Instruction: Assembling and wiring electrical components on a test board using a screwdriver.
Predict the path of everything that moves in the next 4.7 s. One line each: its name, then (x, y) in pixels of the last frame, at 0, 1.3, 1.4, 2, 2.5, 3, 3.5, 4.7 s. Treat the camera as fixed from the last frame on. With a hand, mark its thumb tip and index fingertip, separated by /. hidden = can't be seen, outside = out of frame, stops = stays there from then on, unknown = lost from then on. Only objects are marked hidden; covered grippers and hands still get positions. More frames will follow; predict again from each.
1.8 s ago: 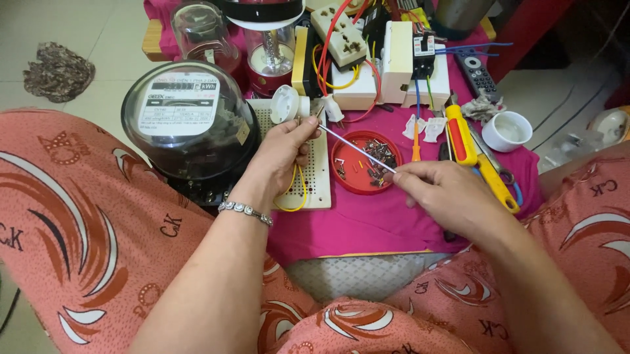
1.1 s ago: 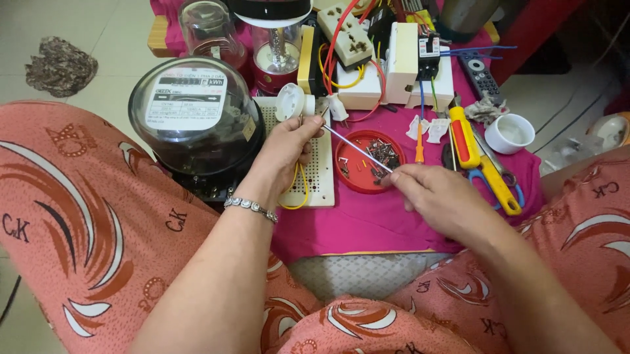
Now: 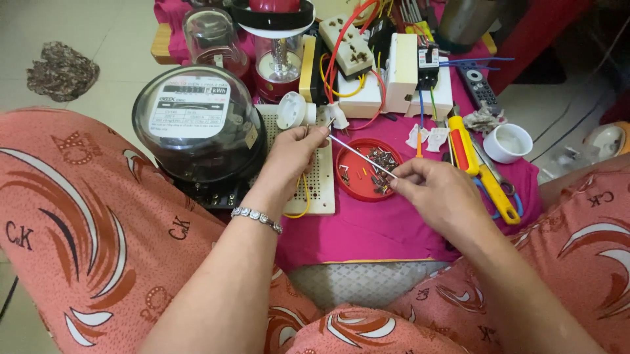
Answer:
left hand: (326, 130)/(326, 139) (334, 140)/(337, 149) (335, 140)/(338, 147) (338, 134)/(338, 136) (341, 137)/(339, 139) (342, 137)/(341, 142) (344, 138)/(345, 142) (349, 137)/(349, 142)
right hand: (400, 188)/(395, 184) (400, 185)/(395, 181) (400, 187)/(396, 181) (400, 177)/(392, 175) (400, 178)/(397, 181) (394, 183)/(397, 180) (390, 184)/(389, 174) (391, 177)/(383, 179)

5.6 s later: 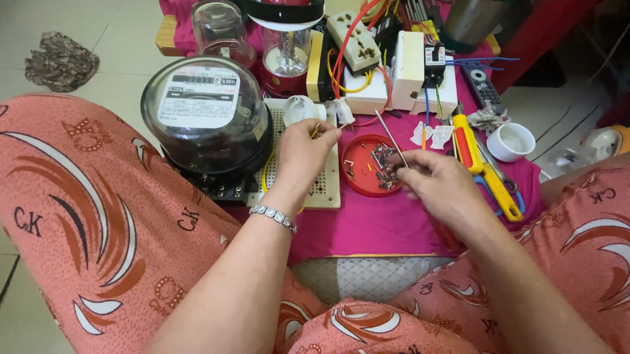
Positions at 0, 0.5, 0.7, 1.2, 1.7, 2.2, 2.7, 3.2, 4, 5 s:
red-handled long screwdriver: (402, 156) (406, 151) (399, 155) (393, 160) (386, 155) (379, 161) (381, 157) (381, 158) (381, 168) (384, 165)
yellow wire bunch: (266, 177) (260, 179) (261, 177) (265, 171) (317, 176) (317, 171) (316, 175) (316, 176) (304, 185) (302, 188)
left hand: (337, 136)/(336, 134) (341, 149)/(343, 147) (347, 156)/(349, 152) (329, 137)/(324, 120) (331, 136)/(328, 111) (321, 111)/(322, 113) (324, 101)/(328, 111) (330, 107)/(330, 117) (335, 128)/(331, 136) (337, 127)/(332, 138)
right hand: (403, 177)/(395, 162) (408, 160)/(405, 147) (402, 166)/(403, 159) (397, 175)/(392, 157) (395, 167)/(385, 152) (390, 175)/(384, 166) (398, 167)/(387, 159) (398, 168)/(388, 161) (397, 178)/(384, 173) (401, 177)/(385, 172)

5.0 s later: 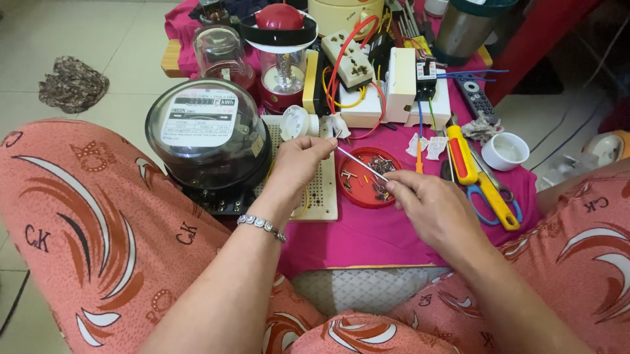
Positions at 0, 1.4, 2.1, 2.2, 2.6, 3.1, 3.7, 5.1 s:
yellow wire bunch: (302, 201) (269, 184) stops
left hand: (335, 141)/(331, 151) (340, 148)/(341, 153) (344, 148)/(344, 151) (343, 146)/(343, 150) (347, 143)/(346, 144) (347, 148)/(345, 156) stops

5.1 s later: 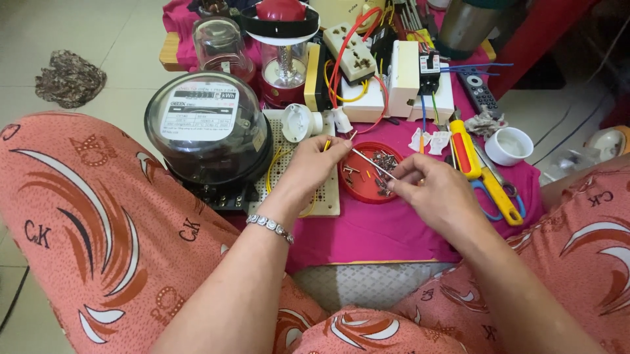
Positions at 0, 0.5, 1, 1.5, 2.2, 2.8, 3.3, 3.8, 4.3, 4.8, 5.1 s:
red-handled long screwdriver: (389, 174) (388, 173) (386, 171) (386, 172) (383, 170) (387, 165) (399, 160) (410, 168) (402, 170) stops
yellow wire bunch: (269, 178) (269, 177) (268, 178) (268, 178) (269, 177) (268, 177) (266, 178) (265, 182) (264, 182) (324, 113) (321, 188)
left hand: (348, 145)/(350, 152) (350, 144)/(351, 150) (350, 142)/(351, 148) (350, 143)/(351, 148) (352, 143)/(352, 149) (346, 142)/(348, 147) (345, 144)/(346, 151) (349, 157)/(348, 156) (340, 144)/(341, 142) (320, 125)/(327, 118) (328, 145)/(326, 121)
right hand: (395, 191)/(394, 181) (391, 188)/(393, 179) (395, 185)/(393, 176) (392, 186)/(388, 179) (393, 183)/(383, 185) (396, 177)/(388, 183) (406, 173)/(398, 177) (415, 179)/(410, 168) (406, 183)/(402, 170) (410, 178)/(403, 159) (403, 177)/(401, 162)

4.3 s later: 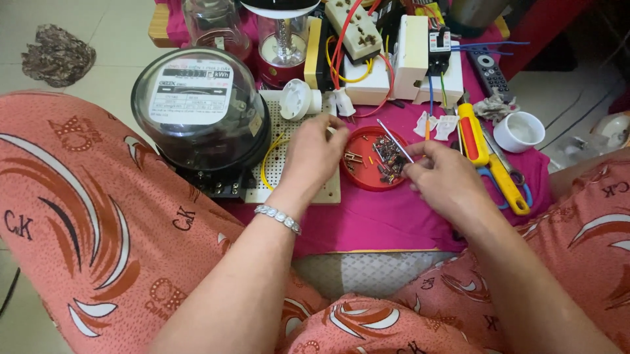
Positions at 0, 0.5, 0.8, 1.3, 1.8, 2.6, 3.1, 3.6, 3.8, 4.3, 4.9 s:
red-handled long screwdriver: (408, 158) (411, 156) (410, 155) (409, 154) (425, 149) (414, 177) stops
yellow wire bunch: (264, 169) (328, 96) (324, 177) (270, 166) stops
white lamp holder: (299, 100) (299, 100) (299, 100) (305, 96) (319, 93) (367, 95) (409, 114) (485, 86) (498, 81) (477, 78) (477, 78)
left hand: (344, 130)/(345, 128) (323, 110)/(330, 103) (331, 131)/(329, 106) (313, 121)/(299, 100) (315, 114)/(320, 110) (365, 121)/(367, 120) (380, 118)/(363, 93) (359, 117)/(358, 99) (351, 122)/(355, 106) (328, 123)/(331, 110) (337, 153)/(309, 133)
right hand: (412, 172)/(408, 159) (416, 167)/(410, 147) (409, 166)/(407, 150) (408, 165)/(405, 149) (425, 158)/(425, 144) (425, 89)/(411, 98) (402, 121)/(389, 115) (499, 103)/(495, 101) (516, 90)/(518, 92) (488, 100)/(488, 92) (419, 110)/(421, 101)

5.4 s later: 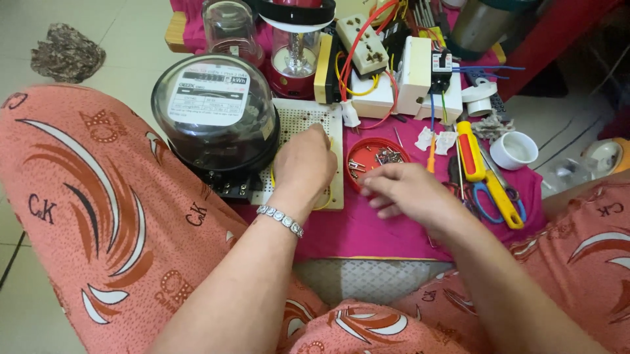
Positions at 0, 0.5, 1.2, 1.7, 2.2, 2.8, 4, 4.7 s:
yellow wire bunch: (328, 197) (344, 145) (372, 151) (345, 179) (344, 171) (386, 135) (355, 143) (349, 143)
left hand: (325, 151)/(321, 147) (341, 152)/(330, 153) (345, 103)/(351, 104) (319, 104)/(325, 107) (330, 101)/(317, 95) (361, 103)/(359, 115) (339, 100)/(351, 86) (339, 106)/(353, 97)
right hand: (369, 182)/(364, 181) (355, 184)/(352, 186) (395, 129)/(381, 130) (351, 173)/(350, 182) (360, 157)/(353, 166) (405, 124)/(397, 121) (364, 146)/(354, 158) (361, 158)/(358, 157)

